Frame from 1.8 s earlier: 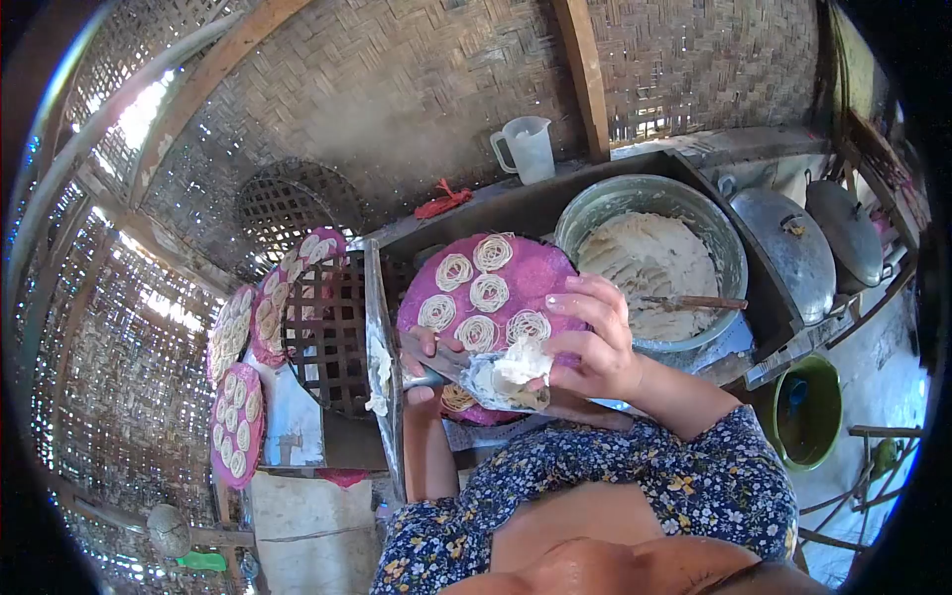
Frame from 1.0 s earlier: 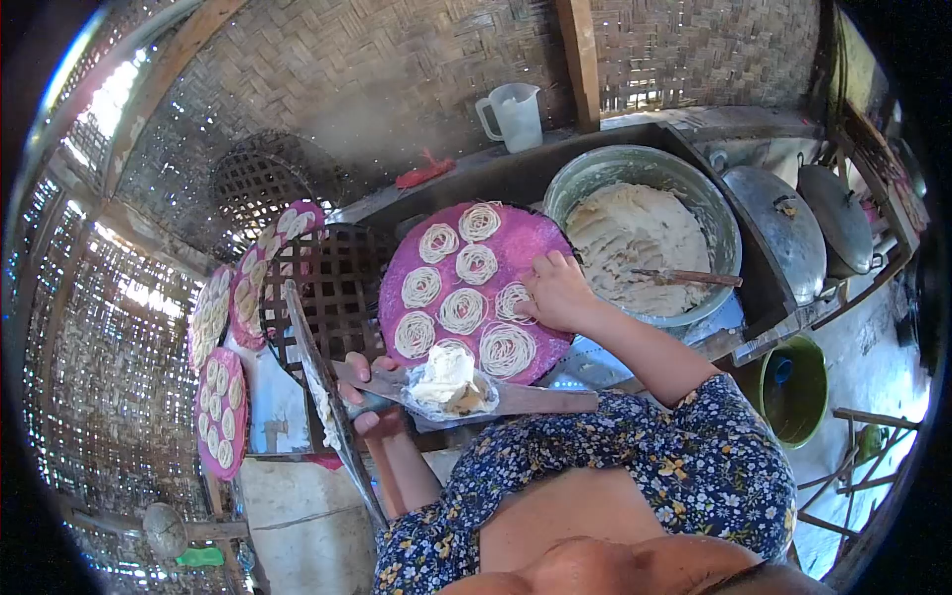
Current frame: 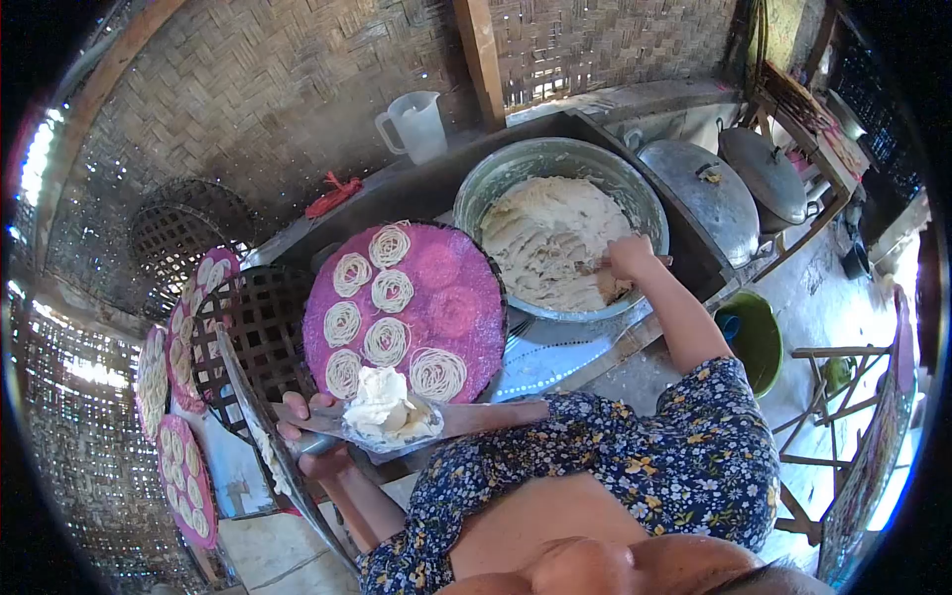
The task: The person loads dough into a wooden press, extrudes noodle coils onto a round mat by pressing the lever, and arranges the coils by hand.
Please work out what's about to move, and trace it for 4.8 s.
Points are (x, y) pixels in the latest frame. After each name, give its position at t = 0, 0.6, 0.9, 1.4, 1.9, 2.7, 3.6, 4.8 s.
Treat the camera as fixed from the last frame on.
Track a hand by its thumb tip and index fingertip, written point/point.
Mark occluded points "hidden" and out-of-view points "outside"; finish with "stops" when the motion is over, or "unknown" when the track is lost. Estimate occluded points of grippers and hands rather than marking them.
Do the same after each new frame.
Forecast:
wooden press plunger with crossbar handle: (391, 416) (383, 400) (391, 393) (401, 396) (438, 352) (556, 270) (531, 265) (533, 279)
dark wooden press body with metal barrel: (268, 443) (269, 403) (266, 391) (273, 395) (296, 367) (527, 226) (498, 218) (482, 222)
wooden dough spatula: (657, 262) (640, 250) (617, 275) (579, 290) (610, 241) (626, 163) (634, 138) (582, 197)
noodle coil: (611, 283) (627, 270) hidden hidden hidden hidden hidden hidden
left hand: (313, 466)/(297, 436) (284, 446)/(281, 394) (289, 440)/(288, 391) (297, 447)/(298, 392) (348, 346)/(330, 323) (550, 227)/(516, 200) (514, 219)/(498, 193) (498, 233)/(490, 206)
right hand: (617, 266)/(616, 253) (658, 244)/(659, 242) (627, 277)/(632, 274) (589, 298)/(599, 289) (626, 239)/(624, 247) (616, 188)/(618, 178) (674, 153)/(690, 129) (619, 216)/(631, 198)

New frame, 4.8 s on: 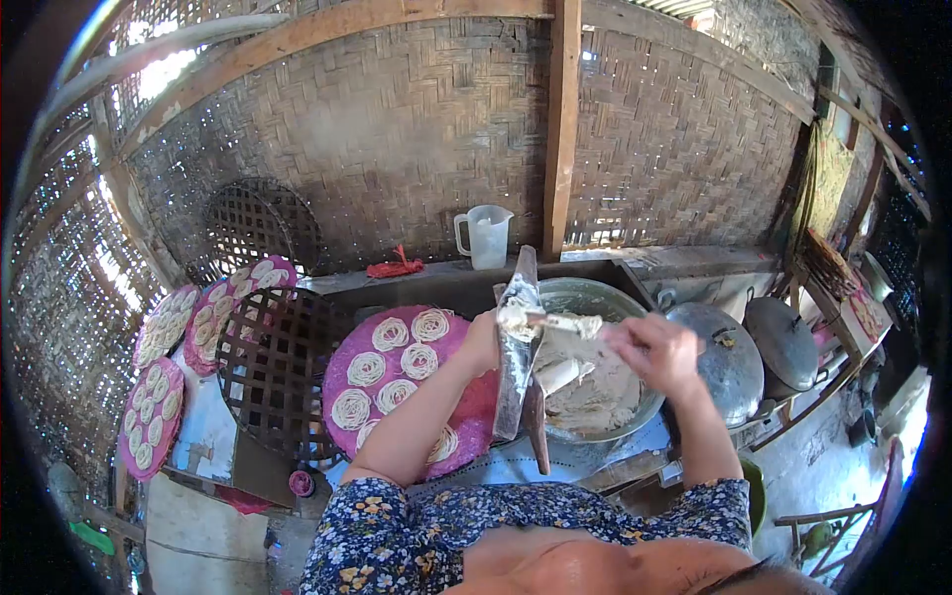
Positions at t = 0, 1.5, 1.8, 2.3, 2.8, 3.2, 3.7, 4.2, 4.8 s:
wooden press plunger with crossbar handle: (541, 387) (553, 384) (537, 381) (489, 370) (483, 405) (496, 365) (530, 312) (494, 335) (529, 365)
dark wooden press body with metal barrel: (516, 330) (526, 320) (506, 320) (420, 287) (421, 316) (404, 296) (492, 352) (385, 311) (403, 356)
wooden dough spatula: (598, 329) (587, 327) (596, 319) (585, 346) (562, 398) (560, 417) (572, 383) (639, 378) (617, 415)
left hand: (526, 342)/(526, 320) (533, 318)/(542, 315) (519, 327)/(522, 315) (427, 316)/(438, 305) (419, 349)/(430, 339) (419, 324)/(427, 303) (453, 317)/(504, 308) (439, 321)/(424, 296) (433, 369)/(431, 305)
right hand: (619, 346)/(632, 334) (595, 342)/(607, 338) (610, 336)/(618, 331) (596, 359)/(593, 349) (570, 404)/(572, 393) (581, 427)/(578, 421) (590, 402)/(586, 404) (644, 388)/(655, 385) (586, 353)/(510, 356)

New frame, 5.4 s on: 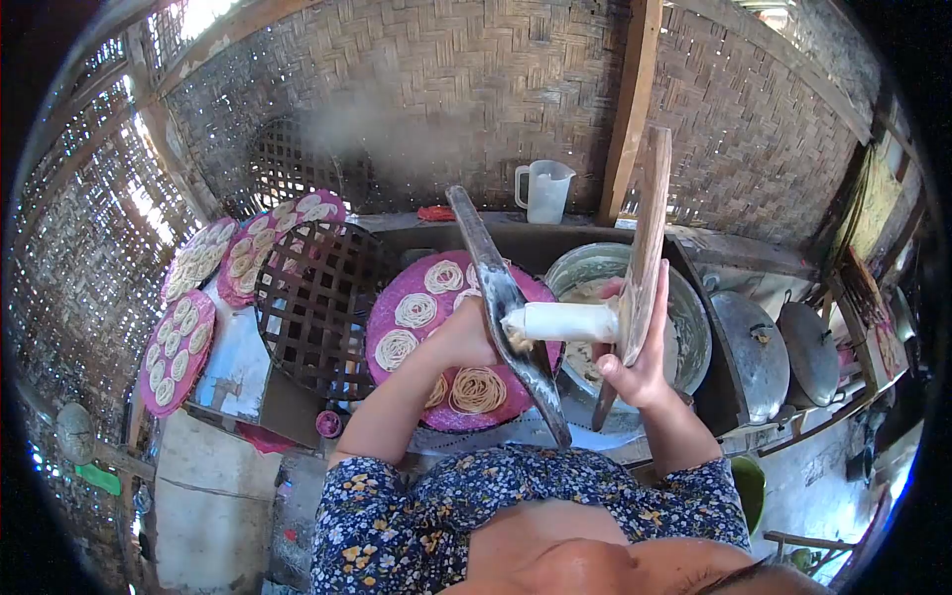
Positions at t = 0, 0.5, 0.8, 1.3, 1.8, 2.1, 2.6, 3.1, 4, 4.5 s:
wooden press plunger with crossbar handle: (625, 305) (623, 320) (585, 316) (552, 316) (541, 304) (562, 285) (528, 297) (521, 295) (564, 312) (568, 304)
dark wooden press body with metal barrel: (506, 317) (502, 327) (504, 316) (505, 318) (476, 342) (513, 323) (496, 320) (486, 304) (518, 301) (538, 307)
left hand: (522, 353)/(523, 320) (513, 359)/(513, 331) (525, 353)/(517, 326) (525, 356)/(520, 325) (384, 275)/(435, 133) (449, 219)/(464, 160) (409, 227)/(430, 231) (381, 215)/(408, 226) (520, 244)/(531, 264) (539, 309)/(545, 323)
right hand: (594, 366)/(662, 263) (586, 386)/(651, 291) (560, 387)/(611, 310) (538, 384)/(569, 285) (633, 405)/(547, 387) (645, 348)/(579, 356) (591, 341)/(573, 350) (603, 363)/(589, 350) (619, 378)/(604, 350) (614, 365)/(605, 331)

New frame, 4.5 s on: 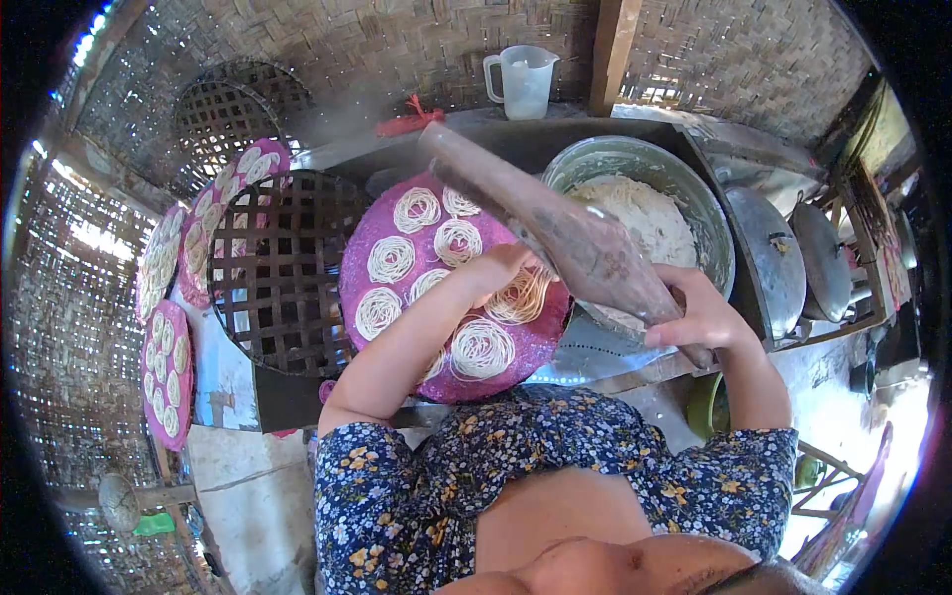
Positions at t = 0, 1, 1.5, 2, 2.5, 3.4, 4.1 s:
wooden press plunger with crossbar handle: (583, 248) (542, 177) (530, 182) (522, 179) (549, 202) (552, 229) (586, 203)
dark wooden press body with metal barrel: (543, 256) (515, 204) (505, 205) (487, 199) (483, 201) (484, 216) (539, 190)
left hand: (541, 240)/(549, 252) (351, 95)/(414, 59) (334, 109)/(379, 88) (299, 105)/(342, 79) (318, 112)/(370, 92) (325, 117)/(385, 102) (536, 205)/(542, 216)
right hand: (652, 341)/(633, 278) (608, 215)/(595, 251) (596, 230)/(598, 238) (596, 239)/(591, 219) (619, 267)/(610, 230) (614, 296)/(604, 261) (638, 283)/(627, 265)

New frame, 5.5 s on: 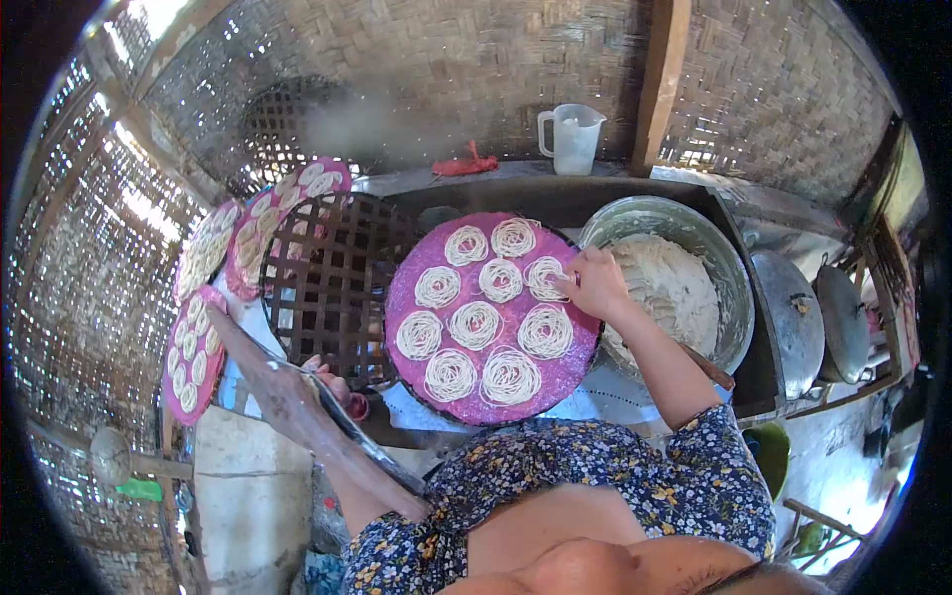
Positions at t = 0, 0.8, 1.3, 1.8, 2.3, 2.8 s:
wooden press plunger with crossbar handle: (305, 409) (442, 290) (563, 237) (561, 245) (562, 234) (556, 242)
dark wooden press body with metal barrel: (339, 416) (401, 284) (540, 260) (545, 266) (541, 254) (534, 260)
left hand: (282, 367)/(305, 362) (445, 313)/(428, 297) (407, 138)/(463, 111) (421, 174)/(459, 148) (401, 155)/(442, 130) (392, 154)/(434, 129)
right hand: (561, 282)/(571, 271) (615, 300)/(610, 287) (632, 256)/(608, 295) (617, 266)/(630, 295) (628, 264)/(641, 290) (626, 276)/(638, 296)

